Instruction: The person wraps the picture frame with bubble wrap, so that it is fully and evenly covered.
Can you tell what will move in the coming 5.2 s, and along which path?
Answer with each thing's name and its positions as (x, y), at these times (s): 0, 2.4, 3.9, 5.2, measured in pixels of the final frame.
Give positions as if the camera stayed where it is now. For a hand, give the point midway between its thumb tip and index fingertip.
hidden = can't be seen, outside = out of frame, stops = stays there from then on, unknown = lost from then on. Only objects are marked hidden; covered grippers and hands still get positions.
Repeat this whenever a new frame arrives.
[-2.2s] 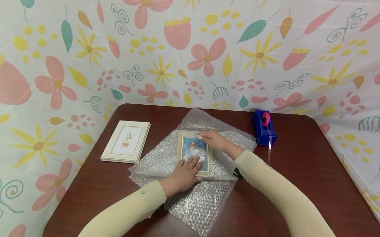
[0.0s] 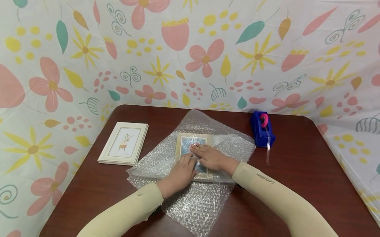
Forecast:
right hand: (201, 152) (240, 137) (198, 135) (196, 150)

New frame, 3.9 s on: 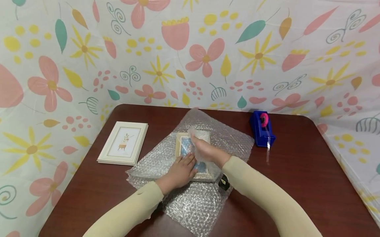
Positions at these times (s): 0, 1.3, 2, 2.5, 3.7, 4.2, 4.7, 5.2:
left hand: (203, 164) (203, 164) (200, 165) (198, 166) (198, 165) (198, 165) (197, 164) (192, 165)
right hand: (198, 135) (196, 150) (196, 151) (203, 155) (207, 167) (197, 157) stops

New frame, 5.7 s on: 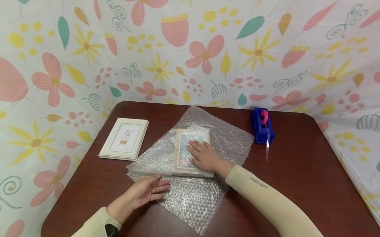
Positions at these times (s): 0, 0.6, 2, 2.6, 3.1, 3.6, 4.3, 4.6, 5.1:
left hand: (169, 175) (179, 166) (191, 161) (184, 155) (190, 157) (195, 161) (199, 165) (202, 171) (202, 171)

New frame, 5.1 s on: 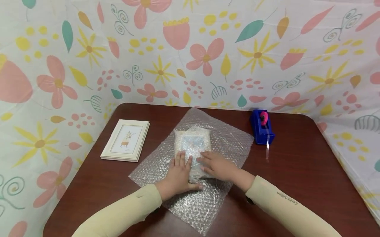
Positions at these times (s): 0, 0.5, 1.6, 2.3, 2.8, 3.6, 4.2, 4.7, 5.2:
strip of clear tape: (267, 149) (267, 149) (267, 149) (269, 141) (265, 145) (267, 146) (222, 146) (198, 146) (187, 149)
left hand: (203, 172) (200, 165) unknown
right hand: (205, 162) (206, 165) (257, 146) (272, 138) (272, 140) (273, 139) (228, 142) (204, 142) (193, 146)

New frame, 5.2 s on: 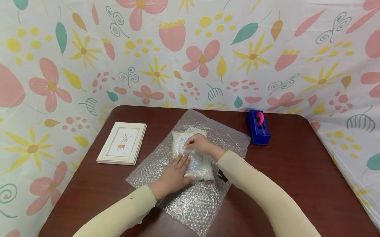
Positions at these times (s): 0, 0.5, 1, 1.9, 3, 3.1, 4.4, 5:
strip of clear tape: (185, 151) (183, 151) (183, 151) (182, 151) (188, 152) (188, 152) (193, 150) (193, 153)
right hand: (190, 148) (189, 149) (189, 148) (186, 149) (199, 152) (199, 153) (204, 150) (206, 153)

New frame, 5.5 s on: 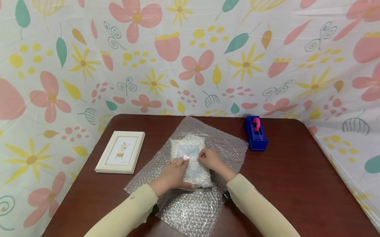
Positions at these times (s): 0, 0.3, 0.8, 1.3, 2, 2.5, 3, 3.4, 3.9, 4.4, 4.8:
gold-edged picture frame with blue picture: (190, 162) (190, 162) (190, 162) (189, 162) (189, 161) (189, 162) (189, 162) (189, 162) (189, 162) (190, 160) (196, 156)
clear bubble wrap sheet: (190, 162) (190, 162) (190, 162) (189, 162) (189, 161) (189, 162) (189, 162) (189, 162) (189, 162) (190, 160) (196, 156)
left hand: (197, 174) (197, 174) (197, 174) (197, 174) (194, 171) (178, 168) (179, 170) (180, 170) (180, 170) (181, 168) (188, 165)
right hand: (205, 159) (206, 159) (208, 160) (209, 159) (207, 165) (210, 164) (211, 167) (211, 167) (211, 168) (213, 166) (220, 162)

